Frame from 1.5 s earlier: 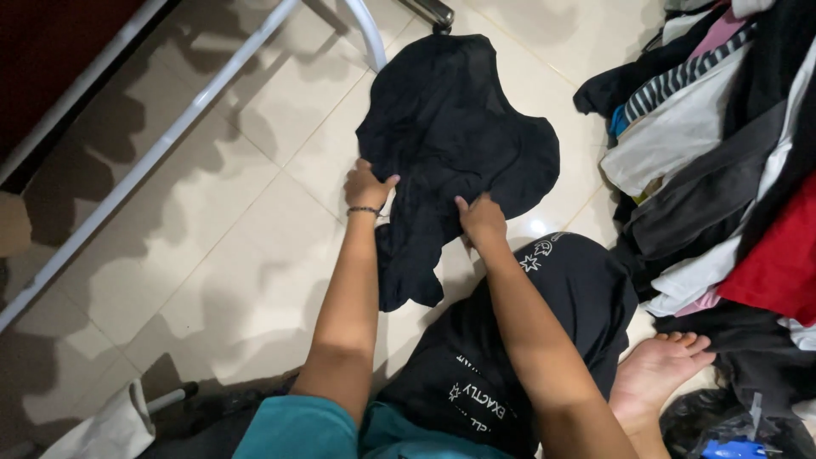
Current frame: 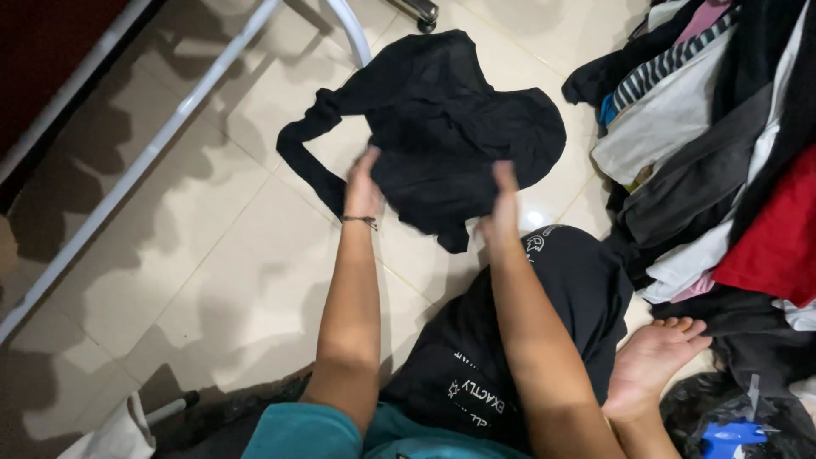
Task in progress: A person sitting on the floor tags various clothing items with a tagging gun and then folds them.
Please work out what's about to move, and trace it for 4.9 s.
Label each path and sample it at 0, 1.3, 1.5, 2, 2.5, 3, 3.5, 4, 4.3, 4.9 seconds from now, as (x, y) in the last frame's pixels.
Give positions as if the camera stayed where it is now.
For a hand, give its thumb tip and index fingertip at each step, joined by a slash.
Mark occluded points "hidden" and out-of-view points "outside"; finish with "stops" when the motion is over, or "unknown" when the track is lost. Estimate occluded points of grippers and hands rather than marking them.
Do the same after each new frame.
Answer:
black long-sleeved shirt: (440, 138) (434, 151) (430, 152) (427, 166) (431, 174) (414, 182) (415, 180) (409, 174) (396, 169) (391, 174)
left hand: (374, 142)/(375, 142) (336, 171)/(352, 170) (371, 195)/(361, 201) (299, 207)/(304, 202) (280, 247)/(279, 241) (320, 216)/(324, 194) (377, 141)/(354, 135) (376, 90)/(369, 88) (437, 141)/(416, 110) (467, 198)/(464, 180)
right hand: (500, 151)/(489, 153) (498, 169)/(481, 172) (427, 221)/(435, 229) (404, 214)/(388, 232) (337, 322)/(355, 325) (373, 268)/(369, 249) (522, 153)/(565, 136) (555, 133)/(561, 130) (464, 159)/(468, 143) (551, 112)/(520, 118)

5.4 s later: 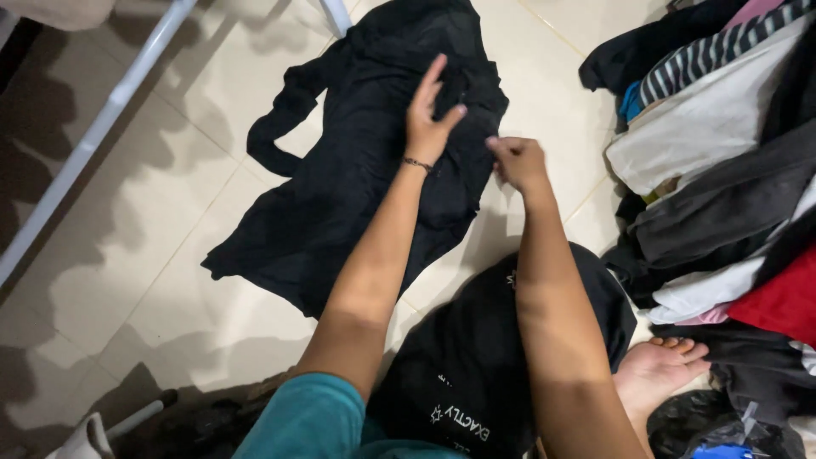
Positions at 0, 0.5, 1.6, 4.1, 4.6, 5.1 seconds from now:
black long-sleeved shirt: (376, 166) (374, 163) (408, 160) (371, 187) stops
red shirt with white piping: (784, 303) (784, 303) (784, 303) (784, 303) (784, 303) (732, 295)
left hand: (464, 107)/(443, 60) (467, 64)/(449, 15) (446, 52)/(437, 10) unknown
right hand: (487, 138)/(493, 161) (458, 171)/(483, 180) (521, 111)/(552, 87) (450, 250)/(440, 256) (662, 358)/(624, 352) (724, 308)/(751, 289)

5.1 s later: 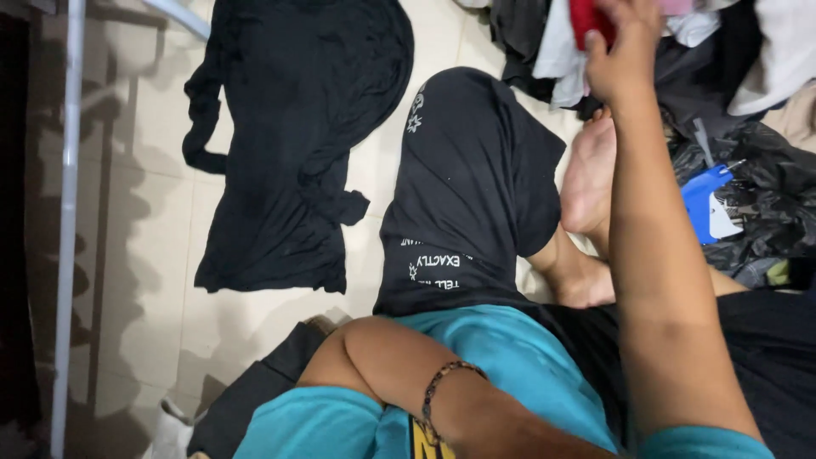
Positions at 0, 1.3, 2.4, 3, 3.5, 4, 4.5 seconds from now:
red shirt with white piping: (592, 23) outside (527, 226) (514, 198) (533, 206) (540, 204) (539, 212)
right hand: (591, 38)/(596, 3) (599, 56)/(608, 19) (586, 167)/(592, 195) (536, 249)/(543, 176) (655, 178)/(650, 149) (622, 191)/(629, 190) (557, 215)/(577, 204)

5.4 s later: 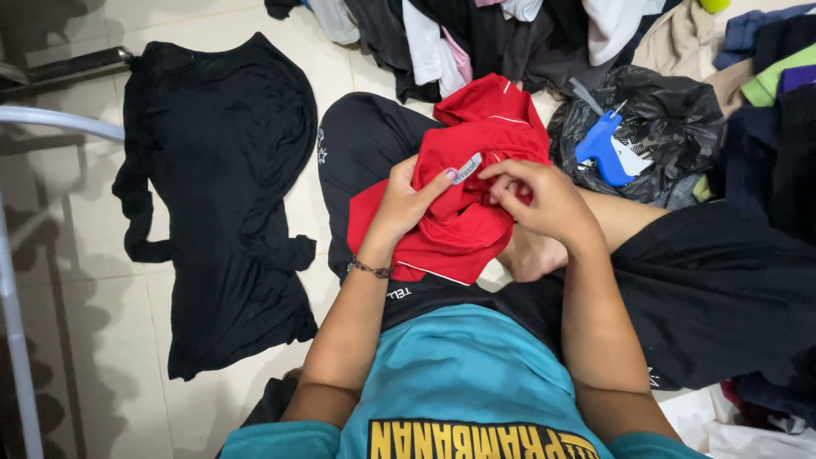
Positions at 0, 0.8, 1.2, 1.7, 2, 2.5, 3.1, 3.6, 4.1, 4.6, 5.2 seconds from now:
red shirt with white piping: (453, 198) (476, 185) (468, 181) (465, 179) (470, 179) (473, 179) (475, 179) (471, 180) (471, 182) (464, 186) (463, 185)
black-and-white striped paper tag: hidden hidden hidden hidden hidden hidden hidden hidden (624, 123) (506, 166) (529, 147)
left hand: (459, 168)/(454, 166) (472, 162)/(481, 155) (481, 114)/(482, 111) (486, 134)/(485, 127) (502, 143)/(499, 139) (502, 143)/(504, 135) (506, 145)/(508, 137) (506, 145)/(508, 138) (512, 143)/(505, 141) (505, 137)/(500, 132) (499, 130)/(494, 130)
right hand: (497, 194)/(486, 181) (497, 152)/(500, 157) (581, 136)/(581, 132) (576, 149)/(590, 136) (577, 142)/(580, 140) (575, 148)/(582, 141) (586, 150)/(583, 147) (578, 157)/(577, 149) (626, 129)/(636, 121) (521, 173)/(504, 153) (535, 161)/(544, 144)

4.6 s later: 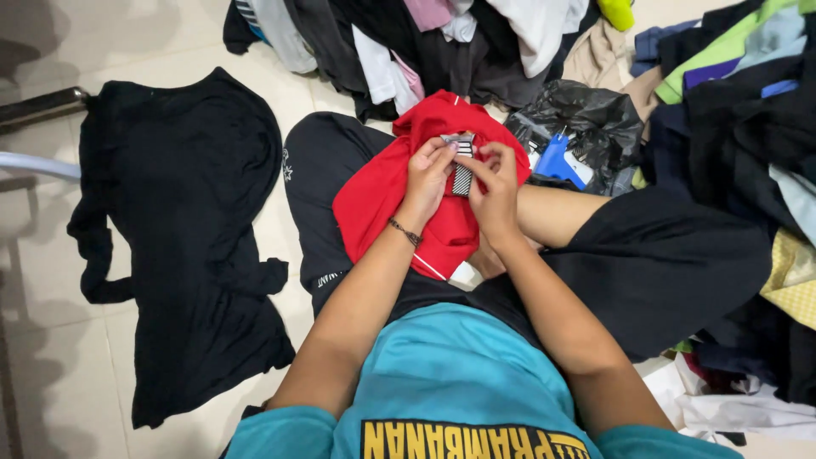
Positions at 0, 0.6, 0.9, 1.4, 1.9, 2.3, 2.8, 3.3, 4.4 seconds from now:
blue tagging gun: (556, 161) (556, 161) (556, 161) (556, 161) (555, 158) (559, 149) (508, 155) (503, 156) (479, 161)
black-and-white striped paper tag: (463, 168) (481, 150) (477, 166) (467, 170) (458, 164) (457, 163) (459, 160) (456, 159) (451, 167)
left hand: (459, 143)/(454, 139) (452, 137)/(448, 138) (470, 149)/(469, 143) (471, 156)/(467, 144) (454, 143)/(452, 136) (454, 142)/(449, 132) (456, 143)/(451, 139) (457, 141)/(450, 140) (448, 143)/(446, 135)
right hand: (476, 173)/(458, 155) (488, 162)/(494, 146) (490, 159)/(487, 155) (473, 158)/(469, 139) (572, 169)/(573, 153) (559, 169)/(577, 150) (511, 159)/(488, 155) (487, 163)/(481, 164) (457, 166)/(464, 156)

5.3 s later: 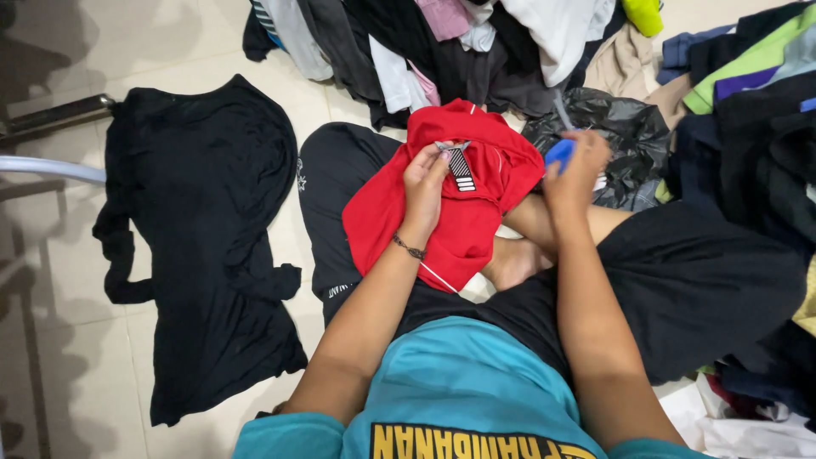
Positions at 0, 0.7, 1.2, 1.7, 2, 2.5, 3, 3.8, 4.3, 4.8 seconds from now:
red shirt with white piping: (441, 198) (453, 199) (457, 195) (454, 196) (450, 193) (450, 197) (446, 198) (448, 191) (452, 197) (466, 190)
blue tagging gun: (561, 154) (586, 147) (586, 147) (586, 147) (586, 147) (586, 147) (586, 147) (586, 147) (586, 147) hidden
black-and-white striped paper tag: (460, 168) (460, 176) (485, 174) (463, 164) (451, 137) (456, 147) (458, 154) (450, 142) (476, 137) (475, 151)
left hand: (448, 153)/(447, 143) (442, 163)/(443, 151) (418, 167)/(427, 123) (405, 148)/(402, 133) (482, 182)/(494, 168) (479, 180)/(480, 179) (477, 181)/(481, 184) (486, 209)/(500, 199) (446, 177)/(428, 128) (431, 177)/(422, 151)
right hand: (552, 166)/(565, 138) (542, 161)/(571, 158) (565, 181)/(565, 167) (528, 178)/(533, 141) (513, 164)/(524, 142) (507, 172)/(517, 164) (474, 207)/(473, 200) (522, 175)/(526, 162) (502, 175)/(524, 155) (575, 160)/(587, 135)

